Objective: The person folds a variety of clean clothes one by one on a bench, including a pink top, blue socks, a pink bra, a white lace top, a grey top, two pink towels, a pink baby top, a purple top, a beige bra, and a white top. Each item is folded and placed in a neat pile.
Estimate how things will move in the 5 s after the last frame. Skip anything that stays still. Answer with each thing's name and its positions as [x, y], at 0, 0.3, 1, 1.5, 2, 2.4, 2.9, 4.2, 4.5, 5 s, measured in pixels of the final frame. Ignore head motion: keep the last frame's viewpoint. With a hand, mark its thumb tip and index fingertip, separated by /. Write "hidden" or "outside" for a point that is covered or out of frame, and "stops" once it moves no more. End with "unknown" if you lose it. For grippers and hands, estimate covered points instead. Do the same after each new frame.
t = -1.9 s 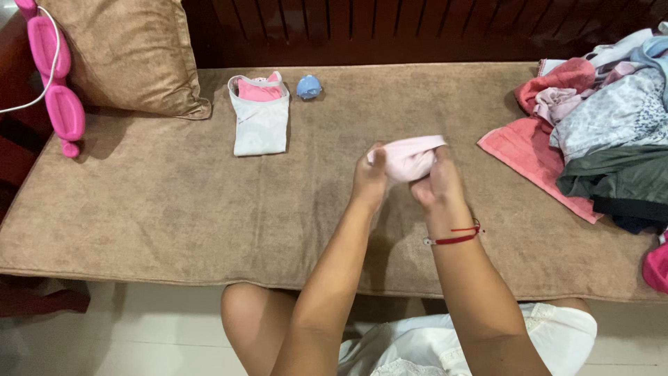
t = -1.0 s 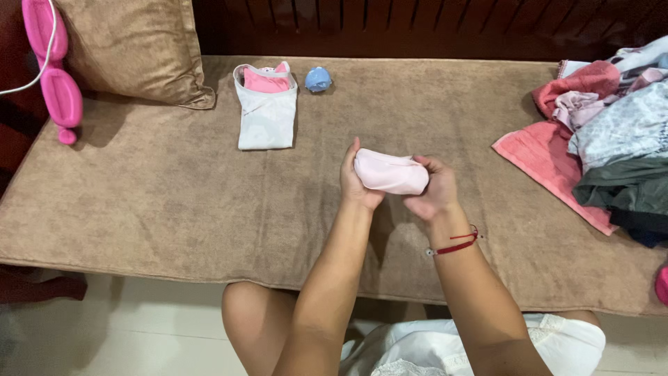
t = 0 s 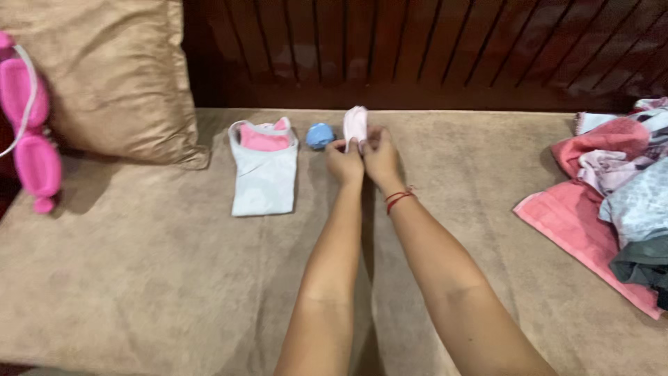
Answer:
white and blue patterned garment: [640, 204] [640, 204] outside outside [466, 181] [403, 214] [409, 213] [413, 260] [410, 216] [416, 218]
left hand: [354, 139]/[344, 143] [371, 150]/[348, 145] [650, 234]/[634, 225] [664, 267]/[612, 198] [427, 146]/[419, 152] [368, 199]/[315, 179] [391, 274]/[384, 264] [359, 300]/[365, 286] [365, 179]/[359, 172] [402, 210]/[408, 169]
right hand: [364, 144]/[369, 133] [389, 152]/[391, 142] [660, 206]/outside outside [539, 114]/[535, 121] [454, 197]/[470, 188] [475, 247]/[476, 234] [485, 285]/[479, 271] [463, 205]/[471, 201] [436, 207]/[442, 193]

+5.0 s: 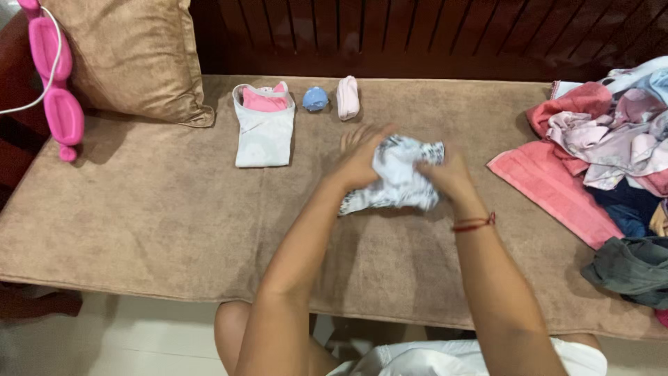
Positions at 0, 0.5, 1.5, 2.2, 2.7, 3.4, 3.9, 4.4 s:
white and blue patterned garment: [397, 174] [384, 186] [410, 69] [402, 107] stops
dark grey-green underwear: [630, 269] [630, 269] [630, 269] [630, 269] outside [508, 185] [413, 213] [427, 219]
left hand: [384, 166]/[389, 127] [343, 211]/[345, 184] [384, 89]/[396, 54] [417, 133]/[429, 112] [648, 269]/[652, 244] [451, 193]/[447, 179] [391, 186]/[387, 181] [439, 184]/[436, 176]
right hand: [416, 165]/[423, 153] [384, 238]/[361, 223] [439, 72]/[425, 46] [434, 157]/[439, 131] outside [590, 207]/[591, 183] [465, 203]/[467, 200] [477, 201]/[476, 190]

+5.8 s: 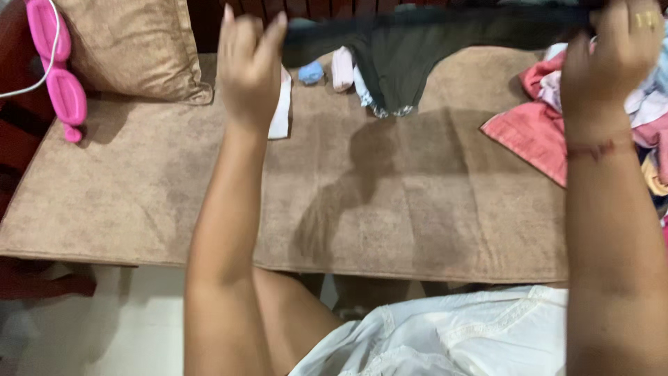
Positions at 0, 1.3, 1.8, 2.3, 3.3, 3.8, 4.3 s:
dark grey-green underwear: [402, 52] [395, 175] [398, 177] [398, 165] [394, 158] [399, 150] [398, 149]
left hand: [276, 38]/[283, 22] [367, 224]/[371, 208] [348, 224]/[361, 207] [359, 183]/[353, 175] [377, 187]/[378, 176] [378, 149]/[380, 141] [385, 151]/[386, 143]
right hand: [592, 52]/[590, 40] [444, 228]/[433, 212] [449, 236]/[437, 217] [445, 187]/[446, 179] [425, 187]/[422, 175] [418, 151]/[425, 146] [441, 158]/[438, 148]

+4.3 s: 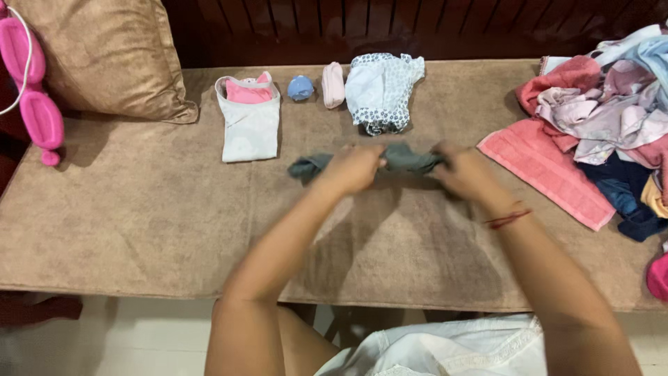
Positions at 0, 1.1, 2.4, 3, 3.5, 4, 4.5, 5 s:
dark grey-green underwear: [395, 161] [369, 166] [391, 181] [390, 156] [392, 158] [408, 166] [384, 151] [410, 165]
left hand: [381, 163]/[381, 155] [414, 195]/[402, 182] [363, 175]/[379, 162] [382, 162]/[372, 145] [385, 139]/[369, 125] [393, 171]/[410, 145] [372, 145]/[366, 125] [386, 153]/[398, 144]
right hand: [439, 170]/[436, 159] [374, 144]/[383, 136] [426, 189]/[423, 177] [407, 148]/[412, 143] [411, 144]/[407, 140] [423, 154]/[420, 146] [392, 177]/[423, 153] [438, 168]/[440, 155]

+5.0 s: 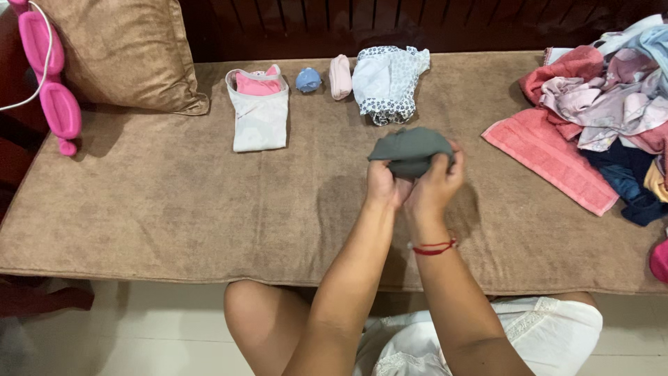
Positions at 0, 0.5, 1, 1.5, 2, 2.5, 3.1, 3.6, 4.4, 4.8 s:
dark grey-green underwear: [411, 150] [420, 160] [402, 169] [407, 176] [401, 169] [396, 158] [381, 167] [333, 108] [347, 111] [347, 111]
left hand: [389, 139]/[400, 131] [397, 168]/[399, 152] [358, 150]/[395, 147] [367, 152]/[385, 152] [368, 141]/[365, 137] [384, 162]/[364, 139] [363, 161]/[360, 147] [328, 101]/[319, 105] [442, 105]/[432, 70] [593, 171]/[594, 137]
right hand: [438, 153]/[440, 141] [449, 145]/[447, 142] [439, 140]/[422, 147] [441, 145]/[450, 146] [423, 163]/[415, 144] [414, 167]/[436, 135] [406, 166]/[396, 155] [338, 129]/[338, 111] [437, 148]/[448, 126] [636, 180]/[653, 175]

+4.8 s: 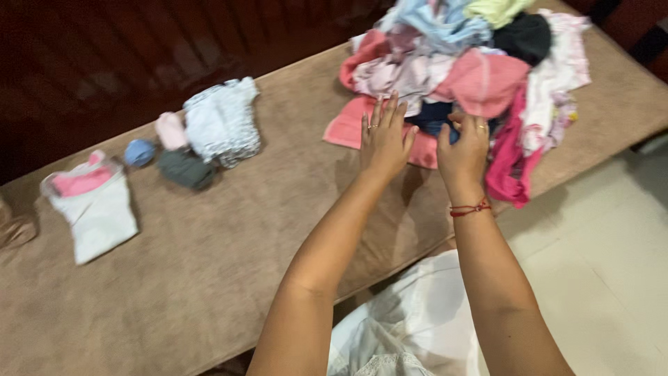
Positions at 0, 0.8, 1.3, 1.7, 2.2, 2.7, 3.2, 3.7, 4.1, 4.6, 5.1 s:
pink hand towel: [483, 81] [481, 82] [371, 158] [267, 178] [237, 179] [284, 237] [283, 233] [264, 229] [242, 257] [196, 153] [278, 229]
left hand: [415, 130]/[403, 101] [421, 102]/[432, 62] [344, 147]/[328, 141] [160, 176]/[152, 162] [163, 296]/[166, 294] [201, 345]/[198, 336] [141, 241]/[138, 247] [216, 194]/[218, 189] [232, 203]/[236, 195] [99, 167]/[96, 151] [249, 315]/[253, 302]
right hand: [444, 125]/[453, 116] [456, 82]/[461, 80] [361, 119]/[368, 108] [342, 98]/[328, 87] [374, 164]/[364, 165] [408, 210]/[396, 208] [333, 121]/[343, 123] [255, 174]/[268, 171] [231, 209]/[219, 183] [277, 93]/[261, 86] [360, 250]/[348, 246]

